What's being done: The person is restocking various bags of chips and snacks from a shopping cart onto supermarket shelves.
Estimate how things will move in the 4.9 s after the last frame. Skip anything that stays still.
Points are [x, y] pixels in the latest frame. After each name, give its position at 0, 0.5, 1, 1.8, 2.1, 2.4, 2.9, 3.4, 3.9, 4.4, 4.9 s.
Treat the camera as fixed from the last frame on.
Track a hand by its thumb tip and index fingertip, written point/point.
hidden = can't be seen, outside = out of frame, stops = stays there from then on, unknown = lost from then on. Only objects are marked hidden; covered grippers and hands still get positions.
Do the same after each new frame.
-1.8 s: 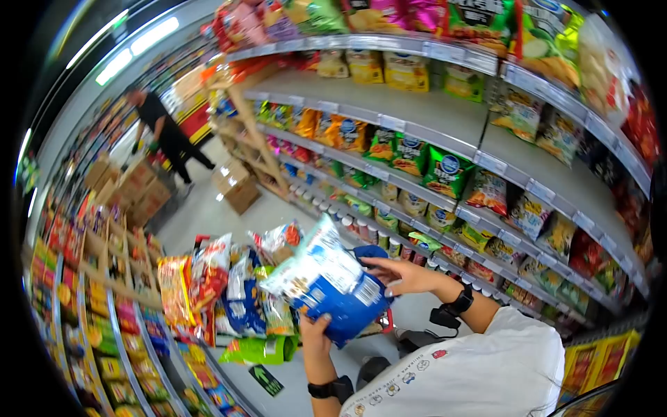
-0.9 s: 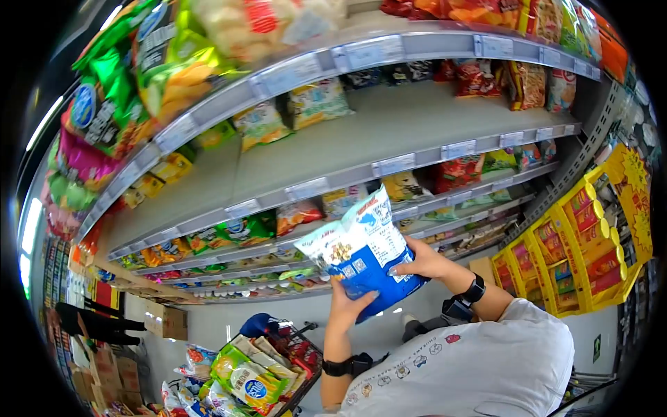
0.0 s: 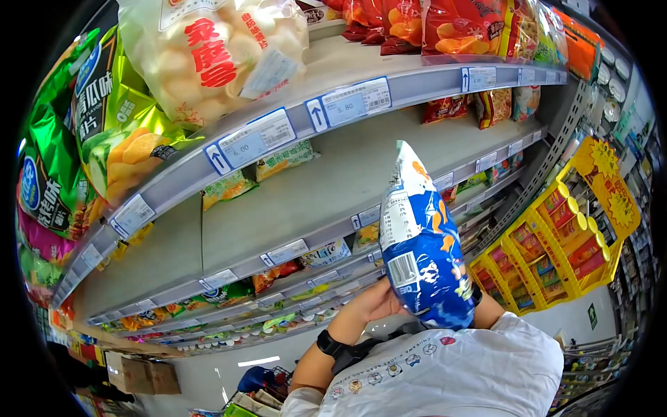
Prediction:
blue and white fish snack bag: [422, 245] [421, 179] [427, 115] [401, 114] stops
left hand: [397, 269]/[420, 270] [368, 206]/[375, 183] [423, 127]/[400, 94] [437, 173]/[413, 128] [403, 316]/[370, 294] outside outside outside outside outside outside
right hand: [432, 259]/[412, 248] [448, 140]/[437, 139] [427, 87]/[423, 77] [444, 114]/[436, 91] [425, 230]/[415, 211] [370, 396]/[344, 394] outside outside outside outside outside

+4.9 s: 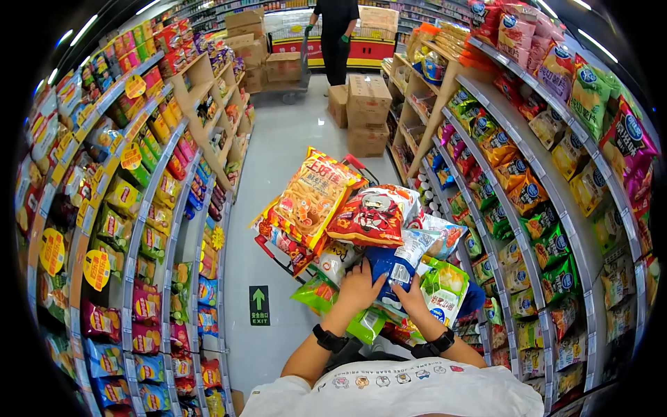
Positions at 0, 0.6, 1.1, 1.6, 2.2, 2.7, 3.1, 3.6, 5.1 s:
blue and white fish snack bag: [397, 265] [446, 282] [474, 302] [451, 344] outside outside outside outside outside
left hand: [382, 277]/[363, 259] [434, 306]/[412, 284] [459, 324]/[442, 300] [437, 378]/[416, 336] outside/[392, 412] outside outside outside outside
right hand: [391, 283]/[407, 270] [442, 309]/[449, 290] [473, 323]/[477, 303] [455, 372]/[464, 340] outside/[435, 411] outside outside outside outside

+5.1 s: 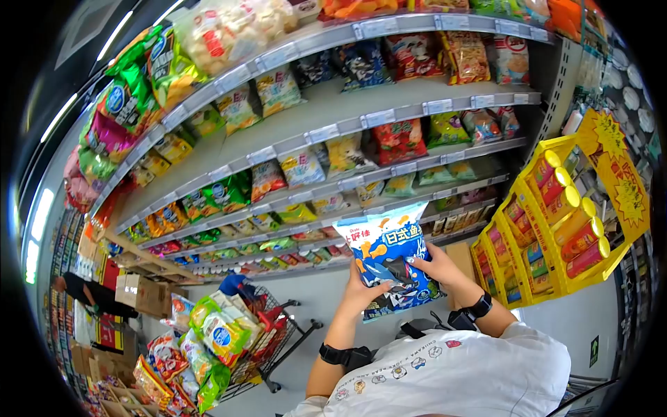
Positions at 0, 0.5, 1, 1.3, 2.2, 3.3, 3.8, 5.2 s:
blue and white fish snack bag: [391, 261] [389, 215] [298, 119] [292, 90] [315, 87] hidden [311, 82] [247, 112]
left hand: [391, 285]/[368, 254] [391, 239]/[377, 219] [307, 170]/[296, 135] [292, 130]/[283, 109] [315, 110]/[297, 91] [314, 108]/[306, 98] [301, 96]/[289, 91] [222, 312]/[206, 318]
right hand: [409, 262]/[411, 247] [414, 258]/[423, 215] [338, 159]/[354, 132] [319, 110]/[335, 92] [328, 85]/[326, 76] [347, 88]/[341, 79] [369, 58]/[355, 57] [252, 293]/[237, 289]

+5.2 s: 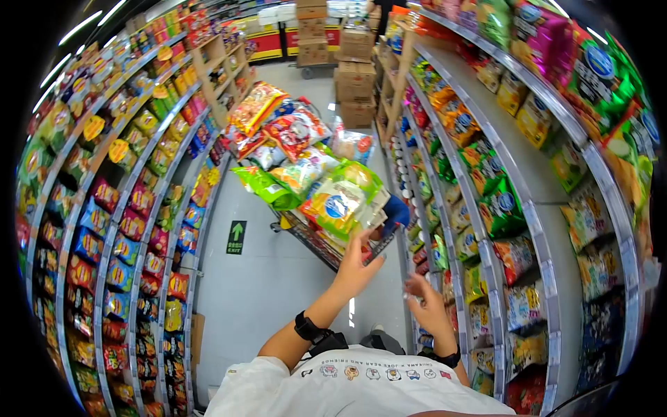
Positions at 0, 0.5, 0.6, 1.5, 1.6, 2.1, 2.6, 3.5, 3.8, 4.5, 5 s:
green Copico potato sticks pouch: [342, 198] [342, 198] [343, 197] [346, 203] [347, 204] [357, 197] [375, 170] [385, 155] [378, 160] [376, 143] [373, 147]
left hand: [382, 259]/[369, 232] [359, 218]/[341, 207] [362, 212]/[343, 203] [324, 199]/[309, 197] [325, 200]/[312, 200] [335, 190]/[328, 198] [355, 154]/[356, 161] [346, 129]/[354, 134] [359, 147]/[352, 138] [359, 151]/[359, 146] [344, 159]/[350, 154]
right hand: [408, 299]/[411, 276] [370, 243]/[365, 229] [374, 225]/[371, 214] [359, 213]/[356, 221] [357, 215]/[354, 224] [377, 194]/[372, 201] [401, 161]/[386, 163] [389, 162]/[395, 145] [396, 149]/[398, 145] [402, 150]/[397, 144] [431, 147]/[402, 142]

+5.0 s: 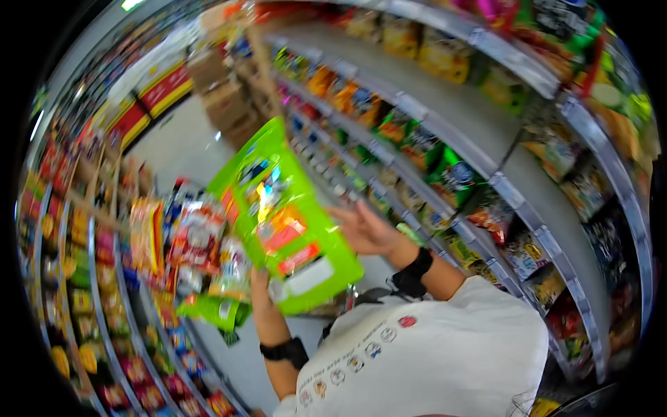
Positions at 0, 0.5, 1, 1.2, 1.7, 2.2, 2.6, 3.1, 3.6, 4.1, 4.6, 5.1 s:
green Copico potato sticks pouch: [283, 219] [352, 269] [419, 273] [453, 251] [521, 179] [511, 123] [491, 110] [499, 107] [499, 92] stops
left hand: [265, 272]/[266, 254] [334, 305]/[357, 301] [374, 272]/[394, 278] [423, 292]/[429, 266] [485, 188]/[476, 173] [496, 111]/[484, 92] [479, 93]/[478, 75] [502, 99]/[498, 84] [514, 125]/[492, 97] [477, 210]/[452, 167] [237, 329]/[206, 311] [219, 326]/[202, 317]
right hand: [357, 203]/[316, 214] [370, 277]/[342, 270] [447, 281]/[440, 266] [479, 256]/[468, 246] [550, 204]/[535, 179] [529, 131]/[527, 128] [515, 109]/[515, 109] [512, 122]/[516, 108] [555, 146]/[542, 139] [540, 197]/[524, 168] [306, 263]/[291, 245] [256, 288]/[256, 288]

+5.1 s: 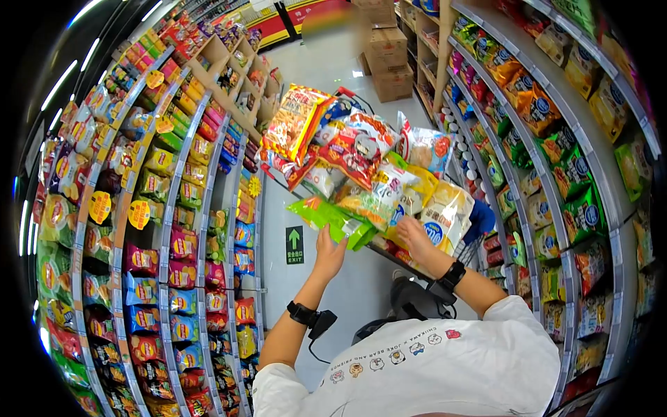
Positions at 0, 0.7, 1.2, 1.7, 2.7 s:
white and green Panda Life snack bag: [379, 195] [387, 190] [403, 213] [467, 260] outside
left hand: [346, 240]/[328, 224] [370, 205]/[357, 191] [378, 238]/[373, 222] [418, 280]/[434, 253] outside/[526, 402]
right hand: [402, 220]/[397, 221] [389, 202]/[385, 202] [406, 218]/[408, 217] [460, 287]/[476, 278] outside

